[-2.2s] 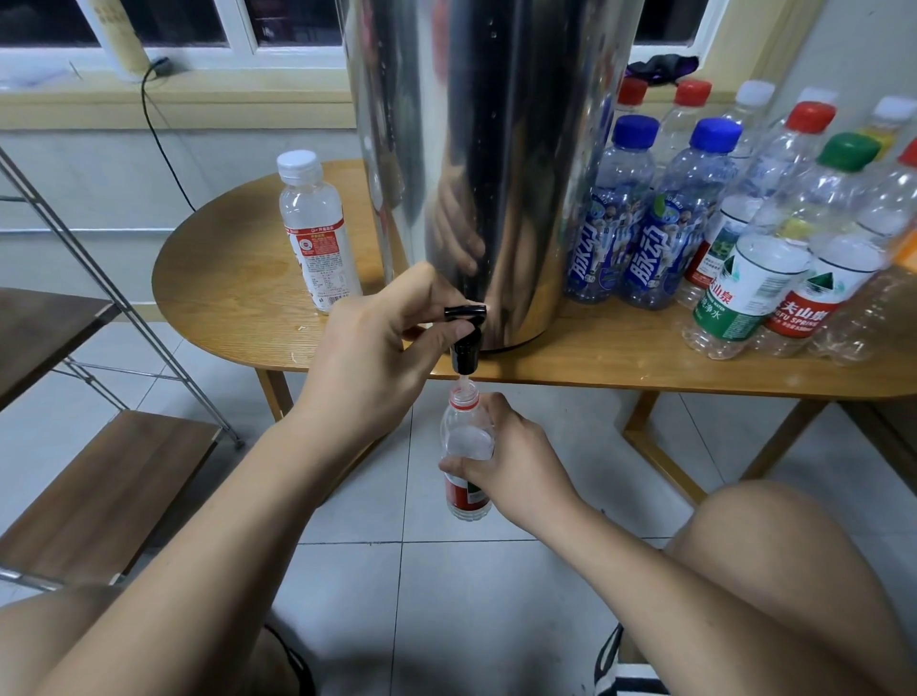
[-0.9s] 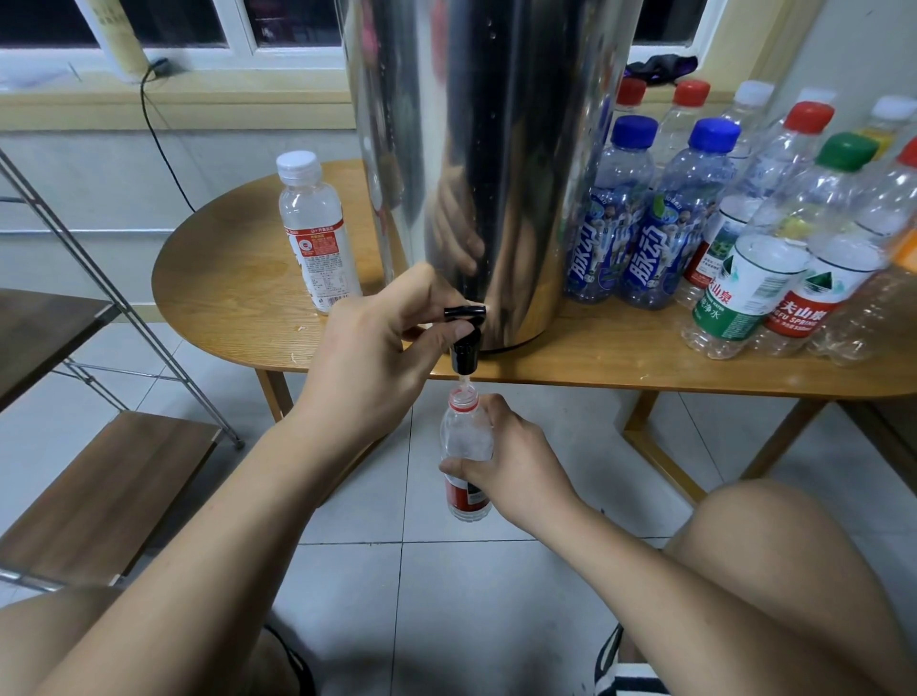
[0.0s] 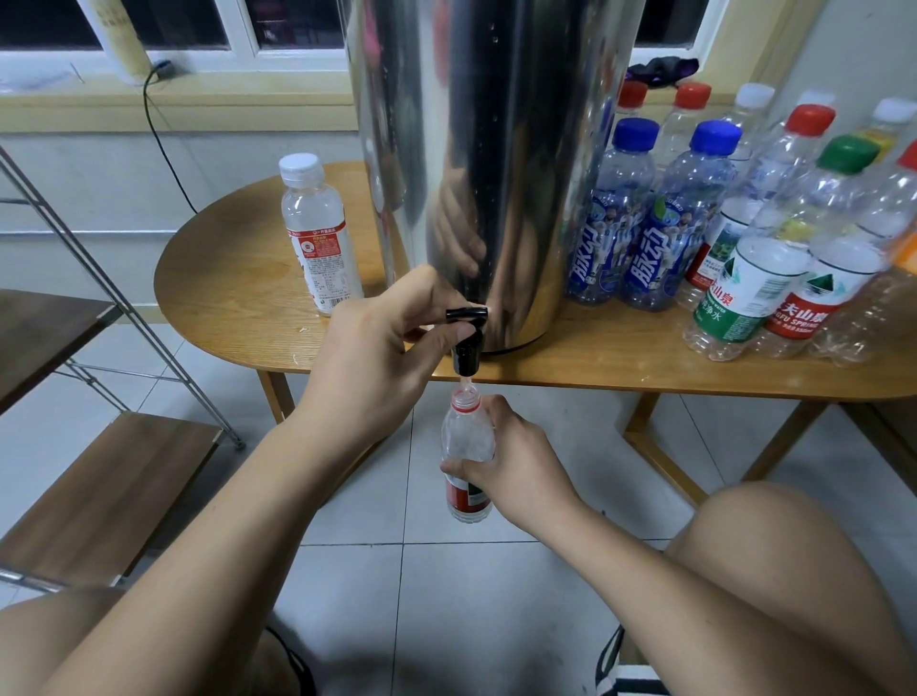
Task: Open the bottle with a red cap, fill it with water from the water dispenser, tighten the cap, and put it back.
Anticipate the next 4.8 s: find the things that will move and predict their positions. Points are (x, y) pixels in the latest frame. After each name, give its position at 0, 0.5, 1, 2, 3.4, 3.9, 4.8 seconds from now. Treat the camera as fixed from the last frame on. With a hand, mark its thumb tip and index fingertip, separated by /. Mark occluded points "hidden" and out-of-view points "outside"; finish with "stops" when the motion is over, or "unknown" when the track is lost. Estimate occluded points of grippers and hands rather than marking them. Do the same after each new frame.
clear bottle with red label: (468, 455) (468, 456) (468, 456) (468, 457) (461, 465) (454, 478) (445, 497)
red bottle cap: hidden hidden hidden hidden (373, 347) (418, 407) (426, 427)
left hand: (460, 324)/(449, 316) (457, 325)/(452, 315) (458, 324)/(451, 314) (458, 325)/(451, 315) (381, 357)/(385, 337) (428, 420)/(425, 394) (433, 446)/(450, 409)
right hand: (441, 461)/(471, 410) (444, 461)/(472, 411) (445, 461)/(473, 410) (444, 462)/(472, 410) (434, 474)/(462, 416) (425, 495)/(453, 429) (412, 513)/(440, 444)

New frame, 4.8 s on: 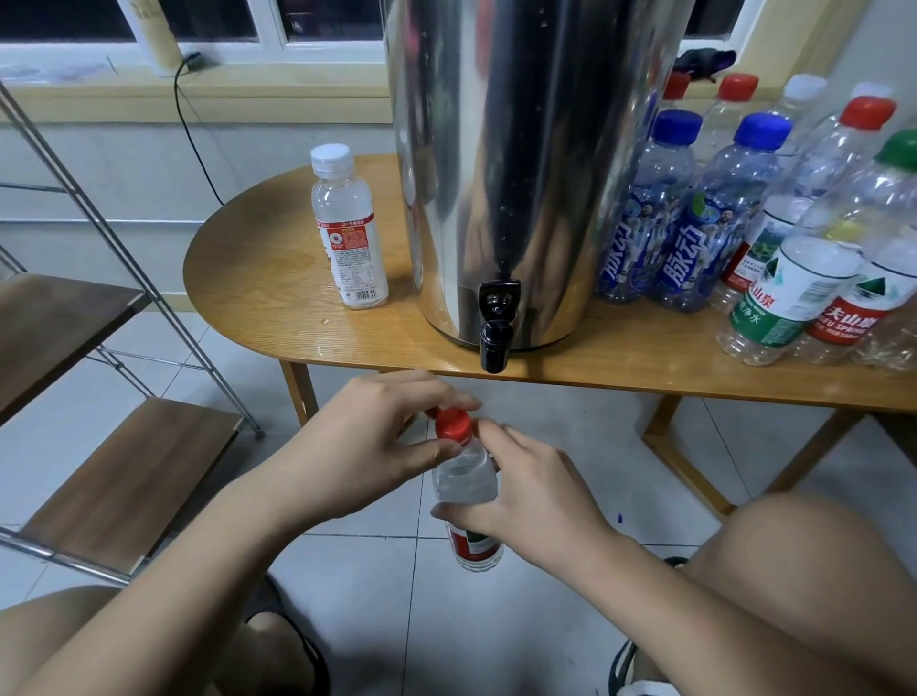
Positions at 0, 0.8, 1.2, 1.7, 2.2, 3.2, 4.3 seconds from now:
clear bottle with red label: (468, 495) (466, 486) (466, 486) (463, 487) (477, 477) (468, 436) (351, 244)
red bottle cap: (453, 423) (441, 420) (448, 421) (447, 422) (470, 415) (504, 367) (320, 134)
left hand: (459, 443)/(477, 406) (464, 449)/(463, 418) (479, 449)/(447, 417) (479, 453)/(452, 418) (475, 428)/(484, 399) (474, 475)/(459, 420) (393, 292)/(338, 237)
right hand: (435, 510)/(464, 441) (431, 505)/(456, 430) (434, 506)/(470, 450) (433, 500)/(464, 448) (446, 489)/(476, 436) (464, 457)/(495, 386) (510, 429)/(518, 407)

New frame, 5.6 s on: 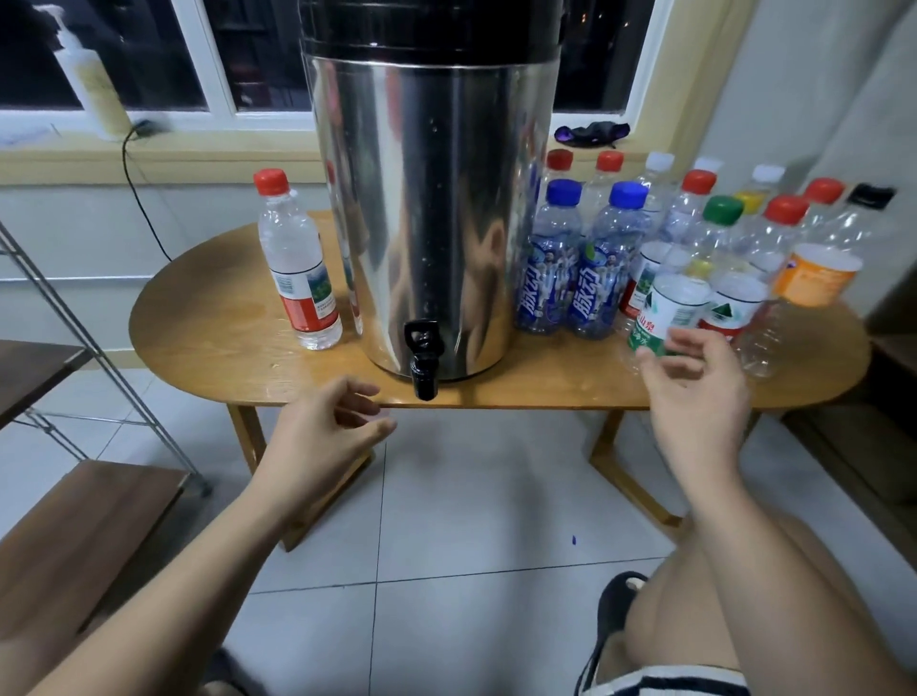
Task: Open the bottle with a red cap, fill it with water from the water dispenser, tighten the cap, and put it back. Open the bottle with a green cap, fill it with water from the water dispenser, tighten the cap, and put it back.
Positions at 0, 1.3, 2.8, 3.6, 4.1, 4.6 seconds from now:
clear bottle with green label: (681, 291) (516, 373) (448, 478) (454, 472) (451, 470) (447, 471)
green bottle cap: (722, 209) (526, 278) (402, 437) (352, 384) (358, 381) hidden
left hand: (394, 419)/(381, 393) (402, 414)/(395, 397) (426, 453)/(418, 431) (368, 392)/(359, 374) (372, 337)/(372, 323) (429, 366)/(425, 340)
right hand: (643, 351)/(669, 335) (493, 432)/(531, 381) (430, 515)/(439, 434) (432, 493)/(449, 424) (427, 489)/(451, 415) (422, 486)/(444, 423)

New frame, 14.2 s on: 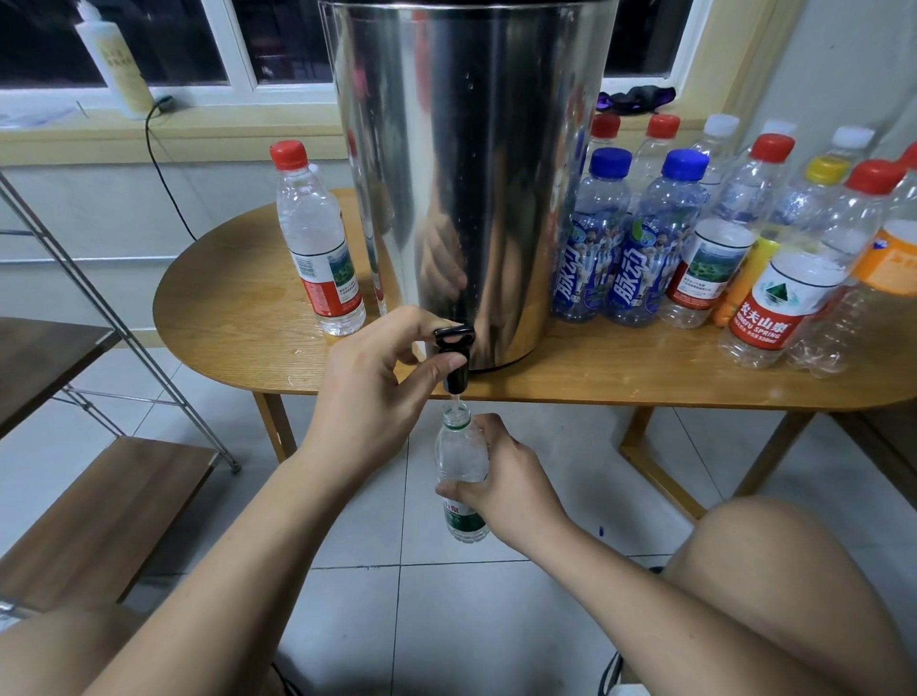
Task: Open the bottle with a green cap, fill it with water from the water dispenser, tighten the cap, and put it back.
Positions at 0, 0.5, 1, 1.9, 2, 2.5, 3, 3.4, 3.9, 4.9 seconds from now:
clear bottle with green label: (463, 474) (462, 474) (461, 473) (462, 474) (462, 474) (463, 474) (463, 475) (461, 474) (461, 476) (441, 515)
green bottle cap: hidden hidden hidden hidden hidden hidden hidden (380, 367) (371, 369) (419, 441)
left hand: (452, 358)/(446, 342) (452, 359)/(447, 342) (452, 358)/(447, 343) (451, 358)/(445, 343) (452, 358)/(447, 343) (452, 360)/(447, 344) (452, 359)/(447, 344) (436, 340)/(433, 333) (400, 362)/(387, 343) (433, 458)/(417, 433)
right hand: (439, 484)/(466, 428) (437, 485)/(466, 429) (439, 486)/(465, 431) (438, 486)/(466, 432) (439, 486)/(465, 432) (439, 485)/(465, 432) (440, 485)/(466, 431) (440, 487)/(466, 432) (434, 492)/(464, 435) (415, 536)/(440, 471)

